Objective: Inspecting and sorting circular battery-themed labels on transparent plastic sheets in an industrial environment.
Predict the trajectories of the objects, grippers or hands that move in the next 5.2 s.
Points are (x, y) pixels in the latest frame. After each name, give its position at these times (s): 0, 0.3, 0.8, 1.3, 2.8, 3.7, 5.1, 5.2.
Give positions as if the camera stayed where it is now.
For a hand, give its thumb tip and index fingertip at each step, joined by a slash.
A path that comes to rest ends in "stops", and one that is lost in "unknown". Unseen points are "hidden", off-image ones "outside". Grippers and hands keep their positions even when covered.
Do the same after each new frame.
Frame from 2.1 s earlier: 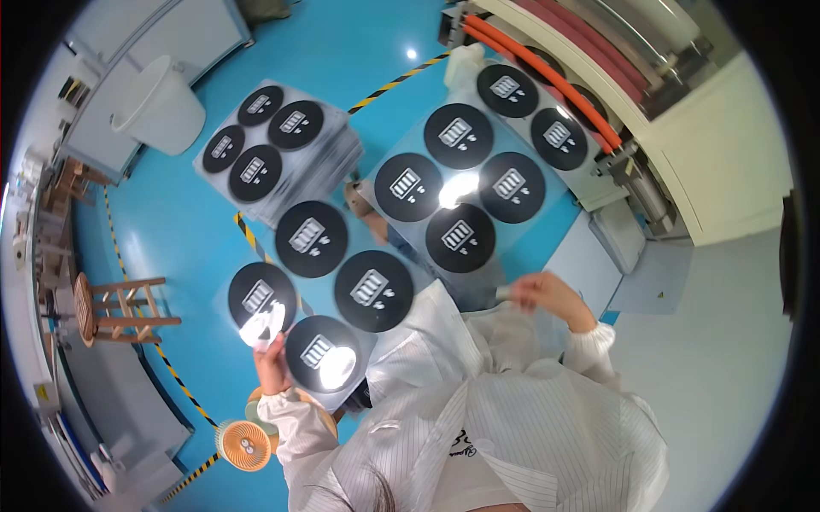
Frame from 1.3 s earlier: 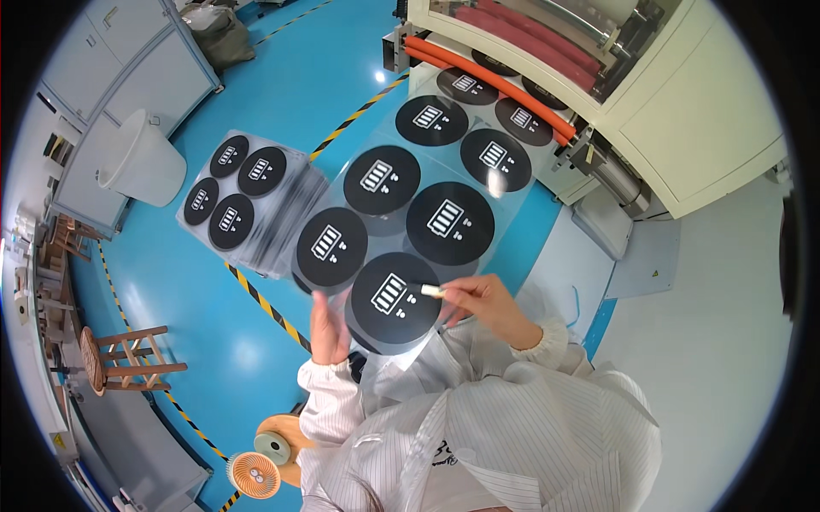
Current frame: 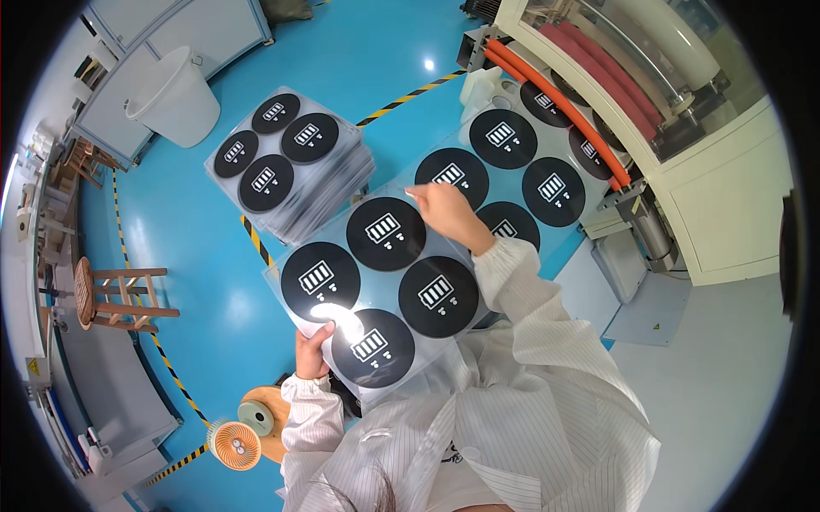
small white-handled knife: (410, 192) (500, 327) (516, 259) (481, 312) (536, 274) (524, 257) (428, 414) (415, 419)
clear sheet with four battery labels: (377, 294) (365, 305) (371, 289) (447, 235) (357, 250) hidden hidden hidden
clear sheet with four battery labels: (377, 288) (364, 300) (363, 285) (435, 230) (351, 247) hidden hidden hidden
clear sheet with four battery labels: (505, 183) (505, 183) (512, 209) (471, 226) (357, 244) (276, 142) (270, 147) (270, 147)
clear sheet with four battery labels: (573, 120) (573, 120) (573, 120) (573, 120) (573, 120) (508, 184) (421, 306) (411, 307)
left hand: (330, 326)/(324, 306) (315, 336)/(315, 320) (327, 322)/(336, 316) (407, 268)/(407, 252) (312, 292)/(300, 272) (259, 167)/(229, 150) (448, 371)/(451, 358) (441, 370)/(442, 356)
right hand: (419, 195)/(412, 190) (509, 313)/(503, 312) (531, 271)/(518, 268) (499, 312)/(489, 315) (542, 282)/(536, 282) (539, 265)/(525, 262) (449, 399)/(432, 409) (439, 402)/(416, 410)

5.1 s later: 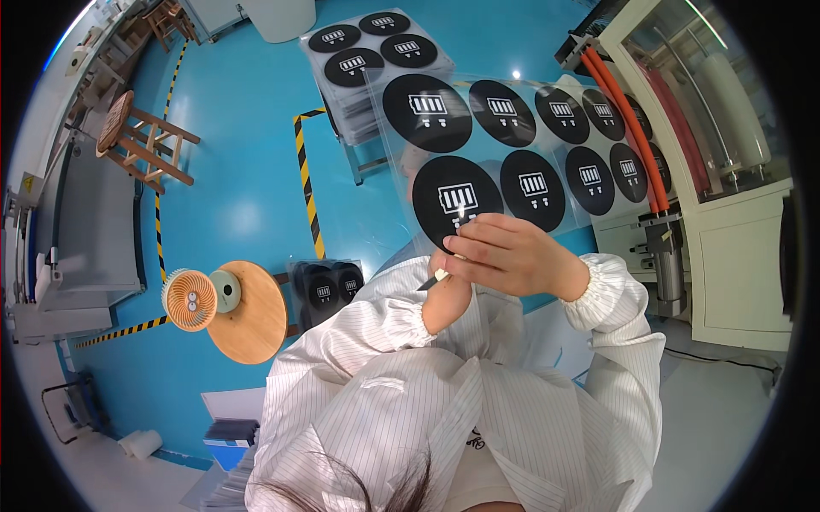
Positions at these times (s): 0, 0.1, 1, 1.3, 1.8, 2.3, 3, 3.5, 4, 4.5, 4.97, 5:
small white-handled knife: (441, 273) (425, 269) (461, 159) (481, 139) (433, 122) (441, 208) (587, 197) (498, 109) (472, 100) (450, 112) (520, 257) (529, 246)
clear sheet with four battery labels: (480, 151) (471, 149) (419, 176) (408, 173) (369, 185) (346, 185) (465, 168) (444, 161) (424, 160) (398, 173) (350, 173) (345, 172)
clear sheet with four battery labels: (593, 145) (593, 145) (593, 145) (593, 145) (593, 145) (593, 145) (455, 183) (428, 194) (403, 196) (381, 202) (334, 194) (329, 192)
left hand: (467, 257)/(472, 250) (459, 257)/(463, 247) (351, 226)/(378, 220) (360, 202)/(366, 187) (320, 226)/(326, 204) (285, 225)/(287, 207) (416, 192)/(428, 188) (393, 198)/(399, 180) (362, 201)/(367, 181) (336, 215)/(343, 191) (285, 214)/(296, 197) (282, 214)/(292, 197)
right hand: (468, 267)/(451, 259) (458, 261)/(435, 250) (467, 165)/(462, 158) (483, 145)/(482, 134) (438, 134)/(436, 124) (443, 214)/(448, 227) (587, 205)/(586, 186) (503, 118)/(499, 109) (479, 108)/(473, 100) (459, 117)/(452, 112) (527, 263)/(516, 258) (536, 255)/(525, 249)

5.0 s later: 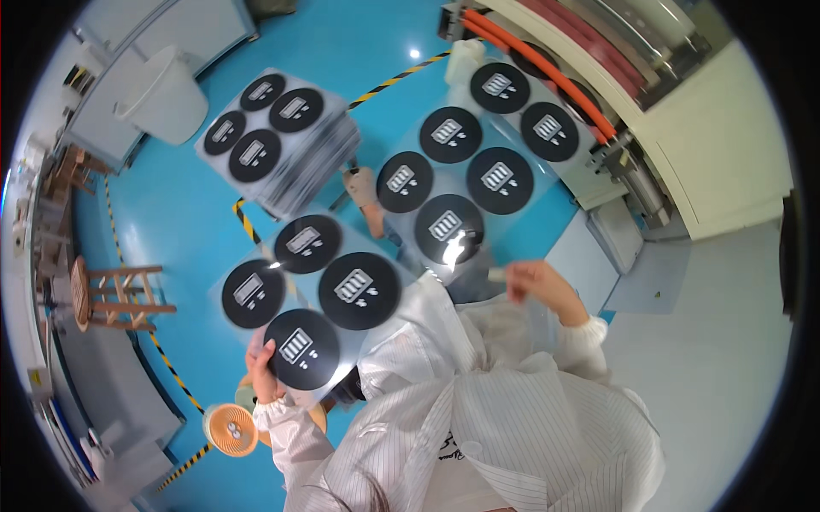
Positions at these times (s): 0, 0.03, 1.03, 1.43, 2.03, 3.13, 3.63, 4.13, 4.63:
small white-handled knife: (496, 274) (500, 258) (461, 258) (421, 312) (387, 145) (500, 221) (501, 211) (453, 279) (432, 138)
clear sheet with four battery labels: (305, 294) (300, 296) (319, 275) (391, 227) (363, 248) (273, 112) hidden hidden hidden
clear sheet with four battery labels: (305, 291) (304, 290) (328, 275) (393, 219) (343, 220) (274, 99) hidden hidden hidden
clear sheet with four battery labels: (450, 179) (450, 179) (415, 190) (394, 220) (363, 241) (273, 110) (270, 112) (263, 119) (263, 119)
clear sheet with four battery labels: (537, 97) (537, 97) (537, 97) (537, 97) (537, 97) (464, 159) (498, 110) (462, 182) (381, 175)
left hand: (274, 345)/(274, 321) (272, 346)/(271, 322) (284, 328)/(288, 307) (351, 282)/(350, 261) (319, 299)/(316, 288) (235, 157)/(238, 145) (248, 148)/(209, 142) (366, 250)/(363, 229) (343, 269)/(337, 248)
right hand: (505, 278)/(492, 275) (509, 265)/(497, 261) (481, 270)/(460, 271) (442, 313)/(430, 319) (396, 153)/(387, 141) (510, 228)/(499, 222) (513, 226)/(495, 218) (470, 283)/(459, 287) (439, 147)/(430, 134)

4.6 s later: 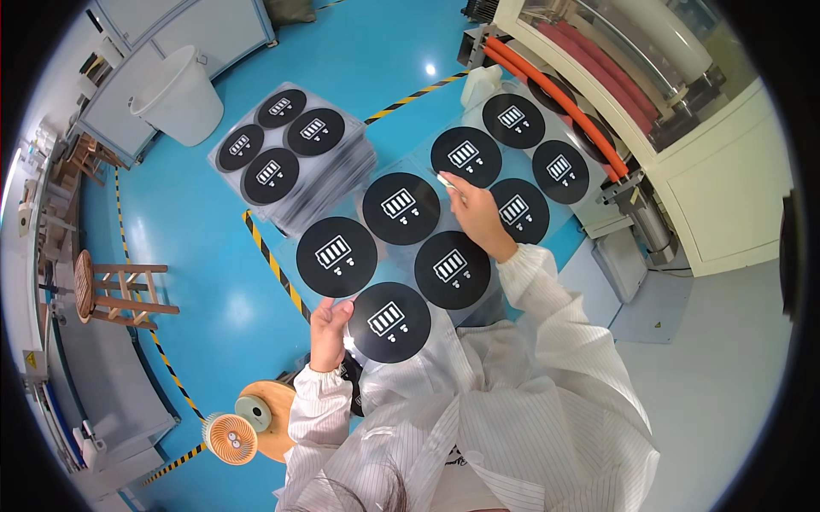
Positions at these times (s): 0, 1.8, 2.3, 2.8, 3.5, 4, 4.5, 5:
small white-handled knife: (445, 180) (493, 294) (474, 284) (441, 332) (411, 183) (371, 192) (501, 311) (496, 263)
clear sheet with four battery labels: (395, 261) (292, 340) (344, 339) (416, 302) (332, 279) (300, 323) (278, 366) (312, 401)
clear sheet with four battery labels: (515, 163) (515, 163) (437, 235) (408, 263) (367, 275) (341, 301) (284, 347) (342, 360)
clear sheet with four battery labels: hidden (537, 160) (537, 160) (537, 160) (537, 160) (537, 160) (537, 160) (435, 253)
left hand: (350, 306)/(345, 283) (254, 367)/(252, 345) (281, 366)/(282, 342) (349, 308)/(354, 293) (322, 329)/(314, 309) (299, 348)/(296, 340) (260, 393)/(259, 391) (351, 397)/(352, 395)
right hand: (451, 190)/(443, 176) (499, 309)/(489, 307) (489, 295)/(474, 292) (460, 336)/(449, 338) (420, 192)/(414, 178) (382, 198)/(374, 189) (510, 317)/(501, 316) (504, 276)/(495, 268)

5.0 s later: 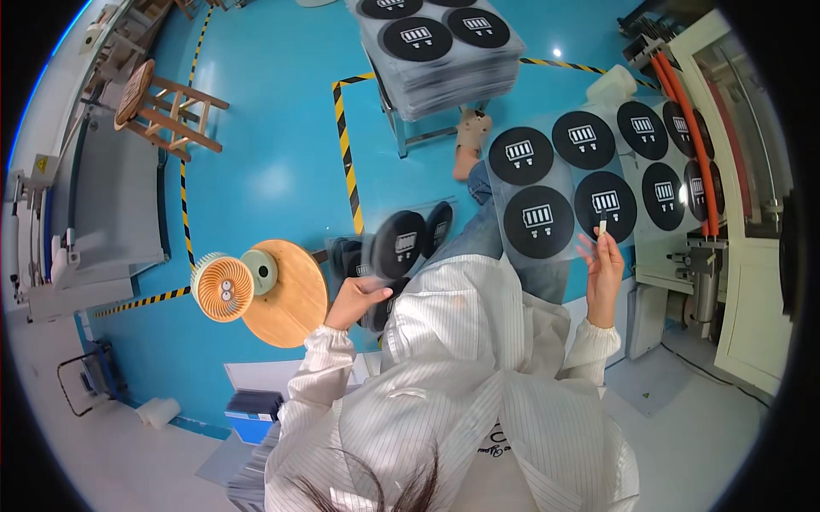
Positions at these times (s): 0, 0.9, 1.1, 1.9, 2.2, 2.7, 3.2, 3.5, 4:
small white-handled knife: (602, 225) (568, 232) (553, 228) (545, 104) (524, 100) (535, 235) (584, 210) (629, 196) (690, 304)
clear sheet with four battery labels: (413, 246) (369, 256) hidden hidden hidden hidden hidden hidden hidden
clear sheet with four battery labels: (413, 241) (368, 251) hidden hidden hidden hidden hidden hidden hidden
clear sheet with four battery labels: (564, 180) (526, 179) (530, 162) (504, 153) (477, 161) (440, 175) (427, 201) (526, 238) (593, 303)
left hand: (389, 291)/(389, 289) (382, 262)/(354, 257) (396, 188)/(421, 189) (419, 183)/(425, 167) (390, 192)/(394, 174) (351, 200)/(354, 184) (343, 224)/(352, 202) (436, 230)/(447, 214) (544, 264)/(558, 257)
right hand: (604, 241)/(598, 230) (575, 249)/(564, 239) (565, 245)/(551, 236) (550, 117)/(546, 105) (533, 110)/(526, 98) (548, 249)/(537, 235) (586, 222)/(584, 212) (615, 230)/(634, 202) (683, 309)/(698, 298)

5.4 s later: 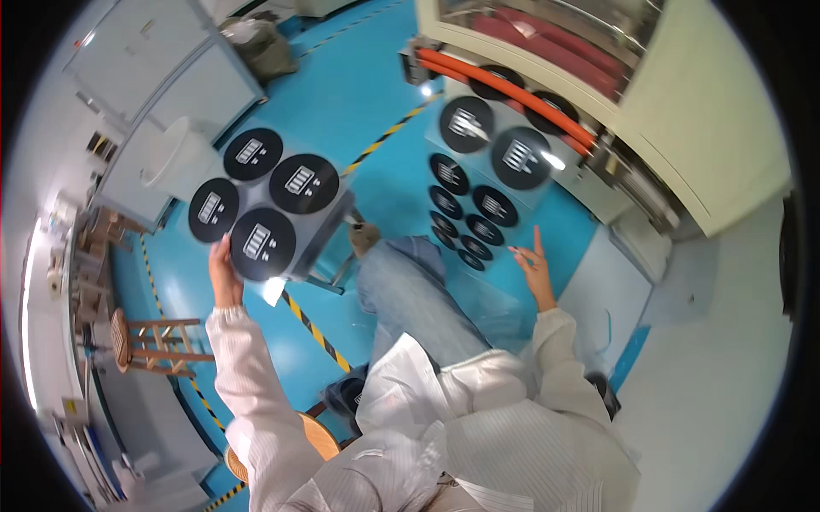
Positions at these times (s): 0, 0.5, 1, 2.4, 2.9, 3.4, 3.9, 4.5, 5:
small white-handled knife: (518, 256) (472, 268) (503, 188) (375, 281) (324, 234) (317, 247) (479, 249) (413, 204) (414, 249)
long clear sheet with eight battery labels: (470, 205) (468, 222) (406, 168) (278, 370) (275, 387) (268, 394) (162, 419) outside outside
continuous clear film with battery labels: hidden (346, 250) (346, 250) (346, 250) (346, 250) (346, 250) (346, 250) (310, 307) (291, 363)
left hand: (233, 234)/(237, 232) (233, 222)/(224, 226) (316, 307)/(339, 294) (185, 451)/(181, 447) (178, 454)/(172, 438) (175, 468)/(168, 455) outside outside outside
right hand: (519, 257)/(515, 250) (474, 277)/(472, 268) (508, 222)/(475, 204) (379, 297)/(371, 283) (328, 242)/(321, 229) (322, 252)/(317, 249) (483, 259)/(480, 250) (424, 228)/(418, 210) (420, 254)/(415, 248)

